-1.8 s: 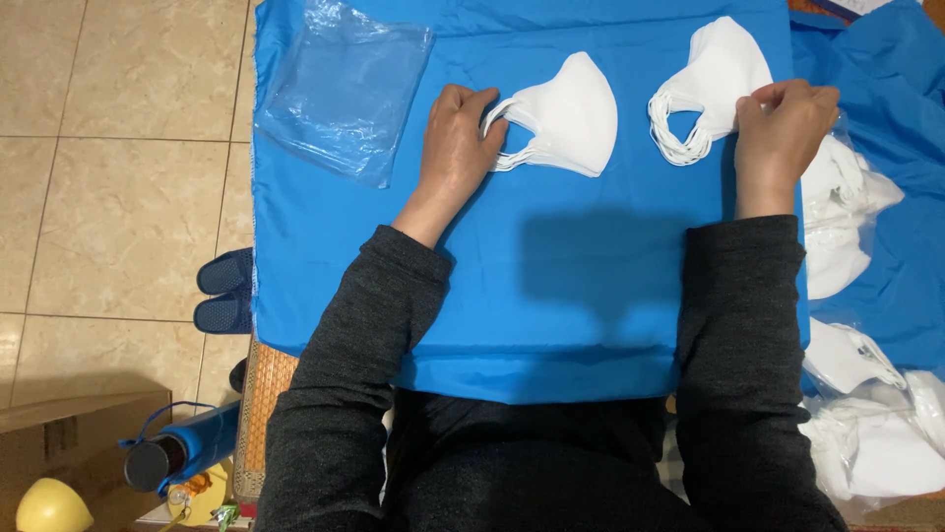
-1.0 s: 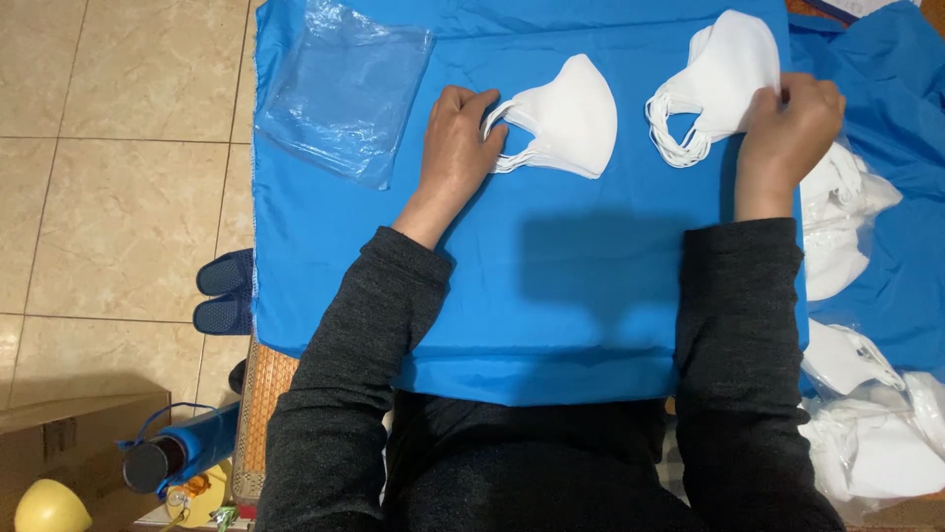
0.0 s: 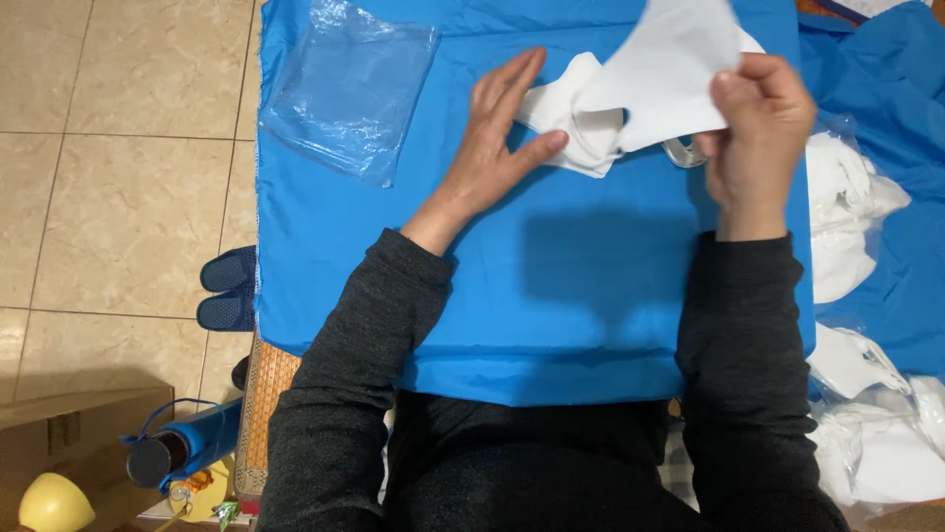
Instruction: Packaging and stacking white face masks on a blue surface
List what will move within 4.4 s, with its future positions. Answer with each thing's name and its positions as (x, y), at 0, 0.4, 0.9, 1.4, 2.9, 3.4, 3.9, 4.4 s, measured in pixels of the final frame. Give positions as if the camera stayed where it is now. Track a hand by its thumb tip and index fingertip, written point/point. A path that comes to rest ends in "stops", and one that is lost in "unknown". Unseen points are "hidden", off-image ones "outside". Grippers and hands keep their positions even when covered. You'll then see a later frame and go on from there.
white face mask: (672, 71) (607, 83) (573, 109) (571, 112) (575, 96) (575, 96) hidden hidden
white face mask: hidden (738, 82) (738, 82) (738, 82) (730, 78) (611, 103) (594, 94) (579, 104)
left hand: (560, 137)/(541, 55) (519, 104)/(510, 53) (495, 117)/(503, 85) (500, 126)/(494, 92) (510, 122)/(495, 90) (569, 147)/(569, 88) (512, 100)/(519, 69) (507, 106)/(509, 80)
right hand: (719, 75)/(725, 71) (639, 110)/(685, 37) (609, 133)/(609, 93) (609, 136)/(603, 110) (768, 95)/(765, 97) (642, 111)/(660, 106) (632, 111)/(629, 88) (616, 123)/(609, 101)

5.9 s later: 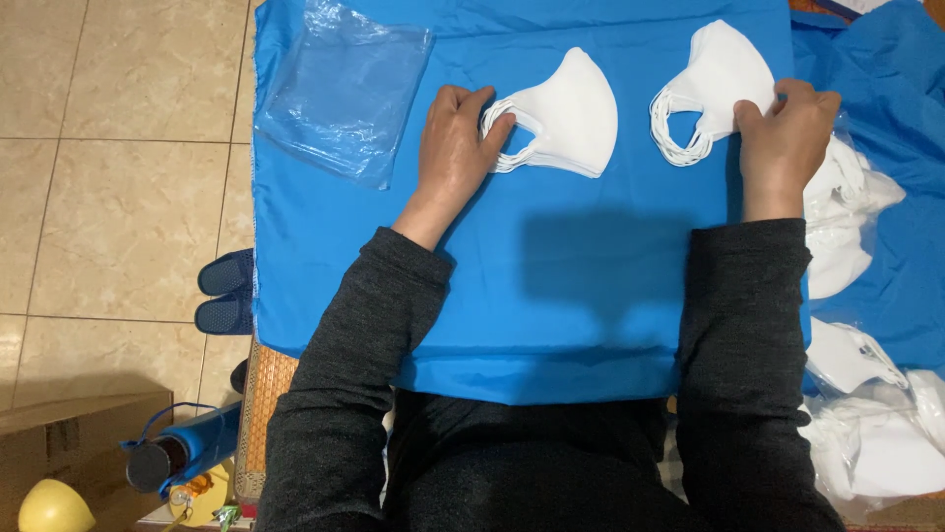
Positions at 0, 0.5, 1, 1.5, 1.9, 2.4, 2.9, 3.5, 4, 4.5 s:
white face mask: (729, 80) (726, 79) (715, 68) (612, 89) (584, 99) (572, 109) stops
left hand: (509, 118)/(489, 87) (509, 119)/(489, 88) (517, 117)/(489, 76) (558, 136)/(544, 61) (500, 95)/(489, 47) (501, 120)/(497, 77) (509, 121)/(488, 84) stops
right hand: (748, 108)/(779, 87) (753, 106)/(759, 102) (757, 86)/(773, 80) (630, 114)/(648, 72) (616, 114)/(607, 92) (603, 124)/(597, 105) (655, 98)/(650, 79) (746, 109)/(769, 95) (743, 108)/(759, 101) (749, 114)/(758, 101)

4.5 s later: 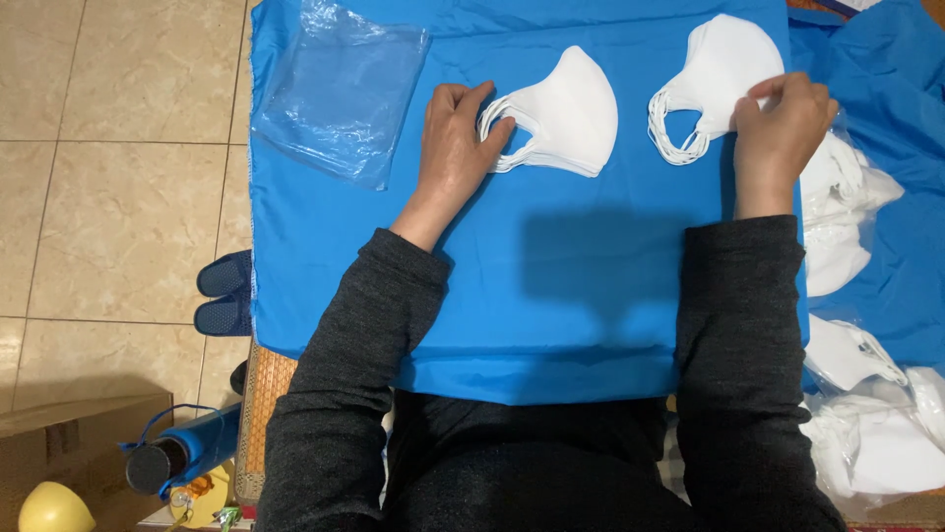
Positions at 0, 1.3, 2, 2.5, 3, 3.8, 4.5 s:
white face mask: (732, 72) (583, 88) (568, 107) (571, 107) (571, 107) (571, 107) hidden
white face mask: hidden (725, 78) (725, 78) (725, 78) (724, 79) (735, 63) (601, 84)
left hand: (508, 121)/(488, 82) (502, 102)/(497, 56) (489, 128)/(491, 93) (504, 114)/(489, 77) (505, 114)/(489, 78) (515, 110)/(497, 67) (512, 101)/(508, 50)
right hand: (749, 111)/(757, 98) (608, 119)/(639, 46) (599, 140)/(597, 104) (741, 86)/(748, 59) (746, 109)/(768, 93) (744, 111)/(748, 48) (633, 99)/(630, 73)

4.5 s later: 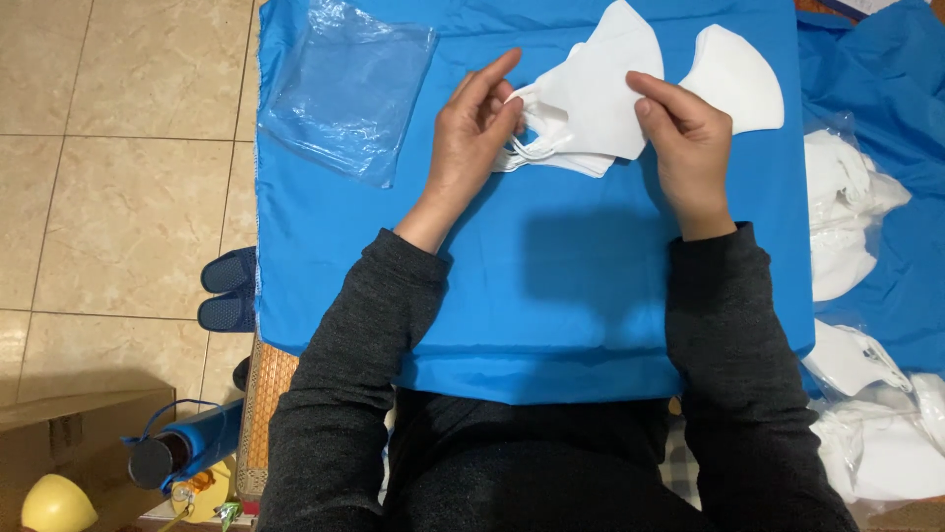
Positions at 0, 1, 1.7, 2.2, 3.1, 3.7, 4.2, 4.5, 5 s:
white face mask: (608, 86) (575, 108) (578, 108) (578, 108) (578, 108) hidden hidden hidden hidden
white face mask: (737, 80) (737, 80) (737, 80) (730, 83) (722, 74) (620, 71) (605, 90) (588, 100) (578, 106)
left hand: (518, 102)/(515, 51) (498, 125)/(499, 93) (513, 118)/(489, 81) (512, 116)/(490, 80) (520, 109)/(502, 68) (537, 115)/(546, 66) (509, 99)/(503, 46) (499, 103)/(502, 60) (515, 114)/(501, 85)
right hand: (640, 101)/(638, 75) (610, 122)/(603, 101) (758, 103)/(785, 70) (751, 113)/(776, 95) (758, 103)/(763, 45) (652, 100)/(666, 59) (641, 101)/(634, 81) (624, 114)/(617, 89) (614, 120)/(609, 96)

